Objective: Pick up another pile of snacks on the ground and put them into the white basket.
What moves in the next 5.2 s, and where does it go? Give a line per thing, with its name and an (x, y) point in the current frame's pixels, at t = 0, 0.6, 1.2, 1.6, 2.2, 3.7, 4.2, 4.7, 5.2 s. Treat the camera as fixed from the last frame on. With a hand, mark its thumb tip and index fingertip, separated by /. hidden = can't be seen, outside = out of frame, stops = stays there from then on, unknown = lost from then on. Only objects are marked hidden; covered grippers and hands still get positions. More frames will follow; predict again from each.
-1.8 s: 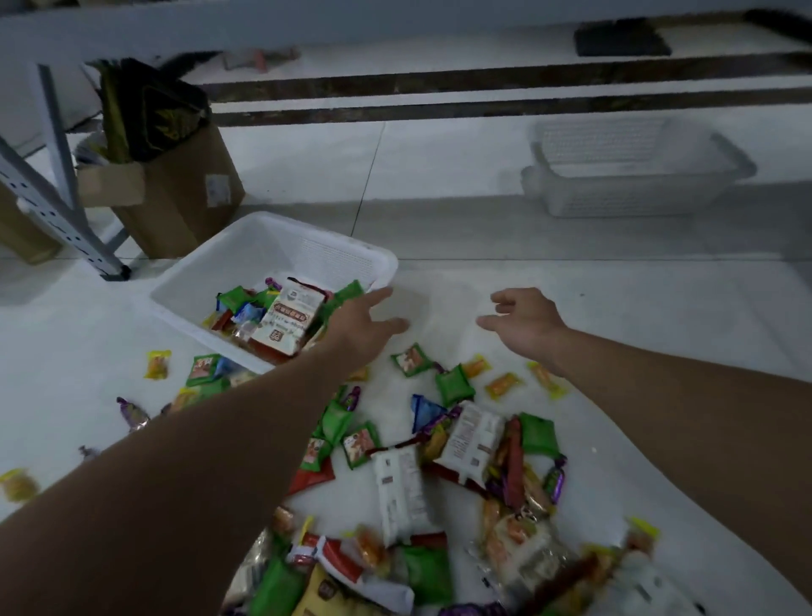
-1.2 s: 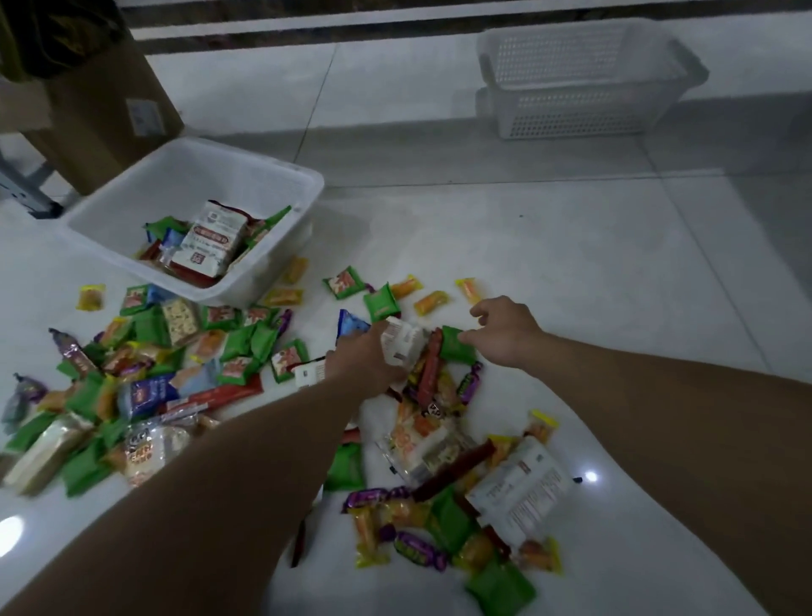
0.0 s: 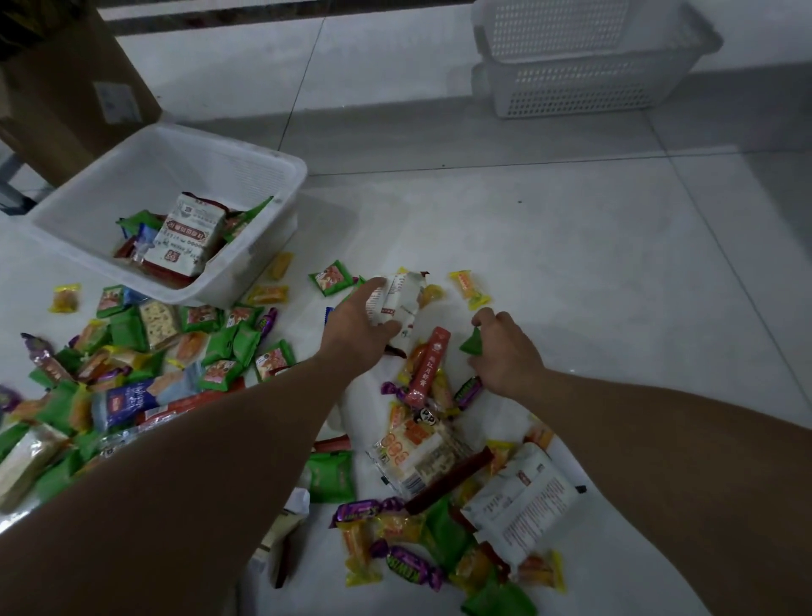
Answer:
white snack packet with red trim: (398, 302) (329, 213) (214, 148) hidden hidden (224, 202) stops
small green snack packet: (473, 342) (385, 237) (255, 173) (250, 171) hidden hidden hidden hidden hidden
orange candies in yellow wrappers: (430, 293) (430, 293) (430, 293) (430, 293) (430, 293) (429, 291) (429, 275) (381, 222) (213, 196)
orange candy in yellow wrapper: (468, 288) hidden hidden hidden hidden (465, 280) (469, 281) (422, 229) (249, 195)
left hand: (397, 319)/(382, 276) (325, 225)/(307, 180) (211, 166)/(195, 130) (222, 176)/(206, 156) (229, 180)/(218, 153) (429, 296)/(422, 263) (430, 286)/(433, 259) (389, 241)/(379, 208) (216, 216)/(204, 190)
right hand: (469, 357)/(475, 322) (361, 254)/(385, 224) (229, 186)/(253, 163) (227, 184)/(249, 162) (270, 189)/(296, 152) (466, 290)/(474, 280) (468, 283)/(476, 285) (421, 236)/(427, 228) (244, 200)/(255, 195)

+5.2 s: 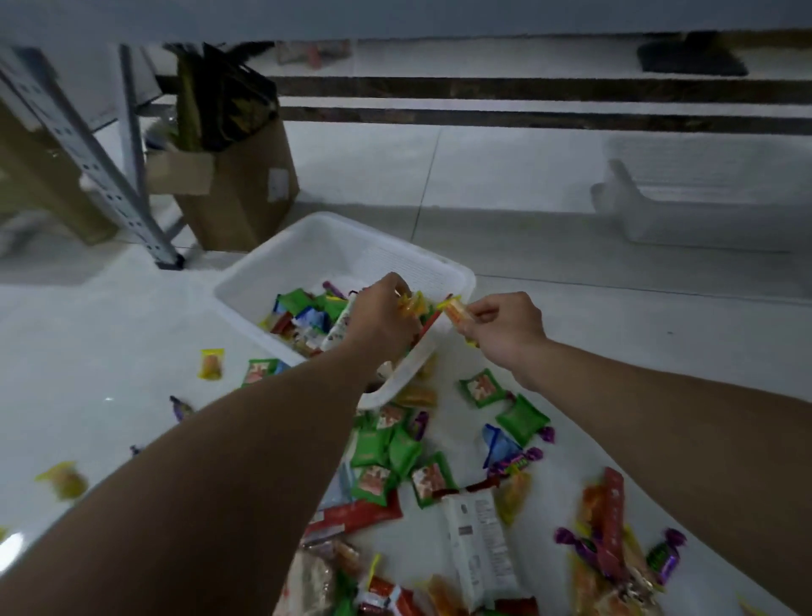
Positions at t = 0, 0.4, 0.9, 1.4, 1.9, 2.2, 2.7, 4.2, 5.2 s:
orange candies in yellow wrappers: (414, 305) (363, 335) (367, 371) stops
orange candy in yellow wrapper: (455, 312) (409, 316) (392, 325) (394, 337) (397, 349) stops
white snack packet with red trim: outside outside outside outside outside outside outside outside (437, 304)
orange candy in yellow wrapper: outside outside outside outside outside outside outside (705, 497) (372, 268)
left hand: (417, 326)/(408, 299) (370, 354)/(364, 325) (366, 361)/(357, 329) (419, 344)/(406, 306) (639, 435)/(632, 388) (705, 540)/(711, 489) outside/(764, 570) (698, 500)/(681, 481) (370, 273)/(355, 271)
right hand: (456, 319)/(462, 314) (406, 324)/(414, 313) (389, 332)/(396, 324) (465, 343)/(481, 308) (685, 461)/(715, 423) (760, 569)/(798, 542) outside outside (405, 266)/(442, 249)

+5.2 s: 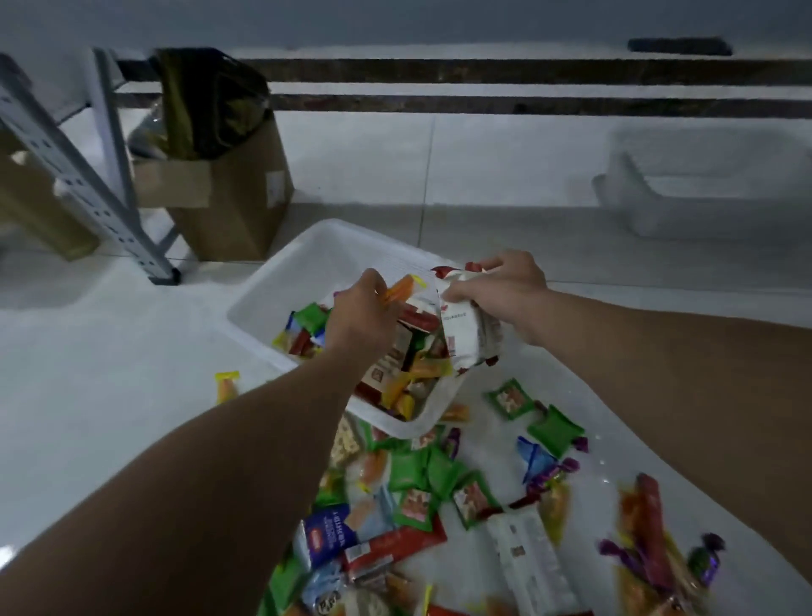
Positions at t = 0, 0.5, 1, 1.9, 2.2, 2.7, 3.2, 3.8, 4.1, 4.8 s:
white snack packet with red trim: (466, 320) (375, 296) (384, 305) stops
red snack stick: (651, 527) (651, 527) (651, 527) (651, 527) (651, 527) (668, 500) (674, 491) (663, 396) (578, 331) (330, 294)
purple twist-wrapped candy: (704, 560) (704, 560) (704, 560) (704, 560) (704, 560) (691, 541) (714, 524) (712, 414) (609, 345) (397, 296)
left hand: (400, 295)/(384, 294) (325, 309)/(309, 311) (344, 309)/(324, 291) (630, 439)/(600, 394) (662, 516)/(616, 452) (646, 517)/(633, 487) (645, 502)/(641, 475) (651, 404)/(636, 385) (577, 340)/(550, 322) (338, 304)/(318, 300)
right hand: (441, 290)/(473, 267) (339, 279)/(357, 244) (374, 282)/(373, 243) (656, 465)/(644, 408) (696, 519)/(668, 469) (698, 548)/(673, 528) (726, 526)/(728, 516) (688, 413)/(707, 408) (589, 344)/(604, 335) (387, 300)/(399, 292)

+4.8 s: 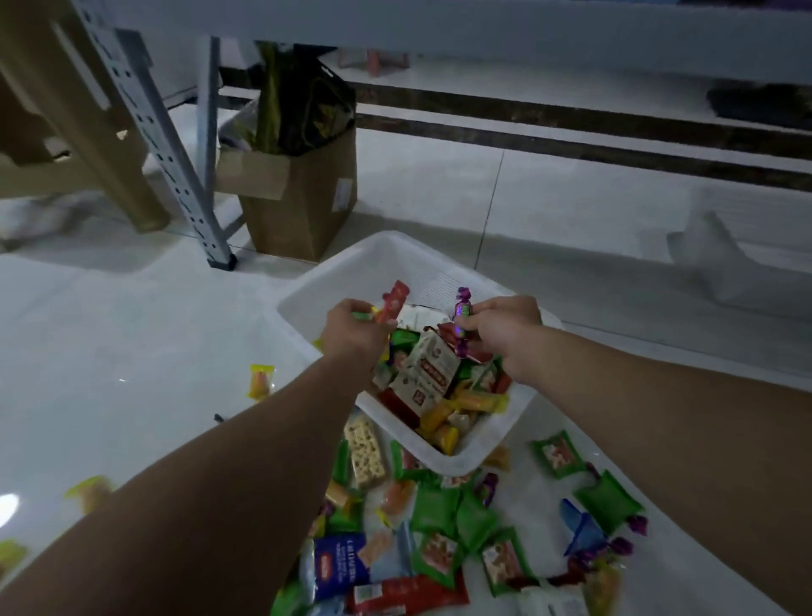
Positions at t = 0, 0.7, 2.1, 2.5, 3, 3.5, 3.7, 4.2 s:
left hand: (397, 316)/(376, 309) (464, 326)/(442, 304) outside outside outside outside outside/(718, 611) outside
right hand: (449, 321)/(463, 315) (542, 372)/(549, 355) outside outside outside outside outside outside

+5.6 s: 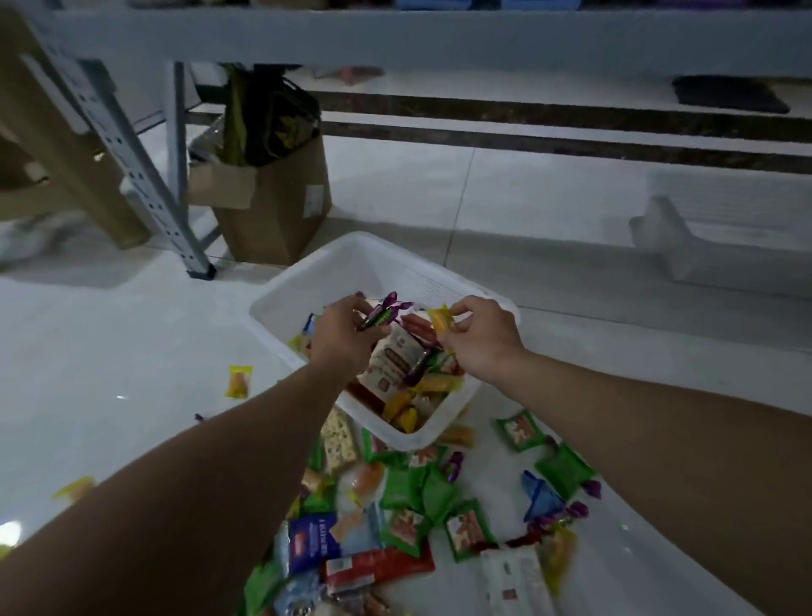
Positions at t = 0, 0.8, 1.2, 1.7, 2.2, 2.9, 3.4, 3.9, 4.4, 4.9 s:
orange candy in yellow wrapper: (440, 320) (421, 357) (421, 357) (421, 357) (421, 357) (421, 357) (421, 357) (421, 357) hidden hidden
orange candy in yellow wrapper: outside outside outside outside outside (765, 557) (552, 338) (375, 314) hidden hidden
small green snack packet: outside outside outside outside outside outside (624, 389) (432, 329) (420, 357) (420, 357)
left hand: (391, 329)/(374, 317) (413, 333)/(398, 309) (593, 391)/(575, 350) outside/(793, 598) outside (781, 581)/(756, 562) (559, 349)/(533, 363) (374, 320)/(366, 316) (406, 338)/(397, 308) (608, 461)/(588, 402)
right hand: (433, 323)/(442, 313) (474, 346)/(485, 315) (649, 436)/(669, 393) outside outside outside (620, 392)/(642, 381) (424, 322)/(433, 305) (467, 351)/(482, 313) (651, 527)/(638, 448)

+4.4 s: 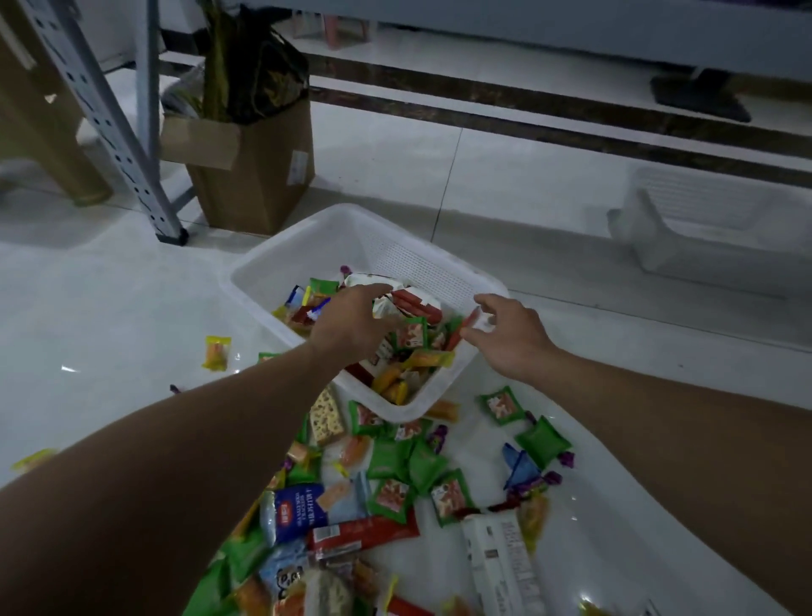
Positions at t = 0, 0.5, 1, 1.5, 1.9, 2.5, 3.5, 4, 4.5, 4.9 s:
clear cracker packet with orange label: outside outside outside (684, 542) (687, 517) (632, 435) (434, 286) stops
orange candy in yellow wrapper: outside outside outside outside (598, 605) (625, 468) (381, 308) hidden hidden hidden
left hand: (401, 312)/(392, 282) (592, 431)/(574, 377) (606, 607)/(588, 529) outside/(598, 557) outside/(603, 580) (624, 465)/(641, 456) (387, 305)/(395, 301) (384, 315)/(377, 299) (461, 352)/(451, 323) (583, 503)/(559, 455)
right hand: (461, 326)/(475, 290) (627, 491)/(616, 421) outside/(609, 613) (710, 575)/(718, 548) (719, 549)/(734, 527) (690, 475)/(699, 451) (438, 296)/(460, 279) (455, 280)/(486, 254) (529, 372)/(542, 330) (648, 518)/(639, 447)

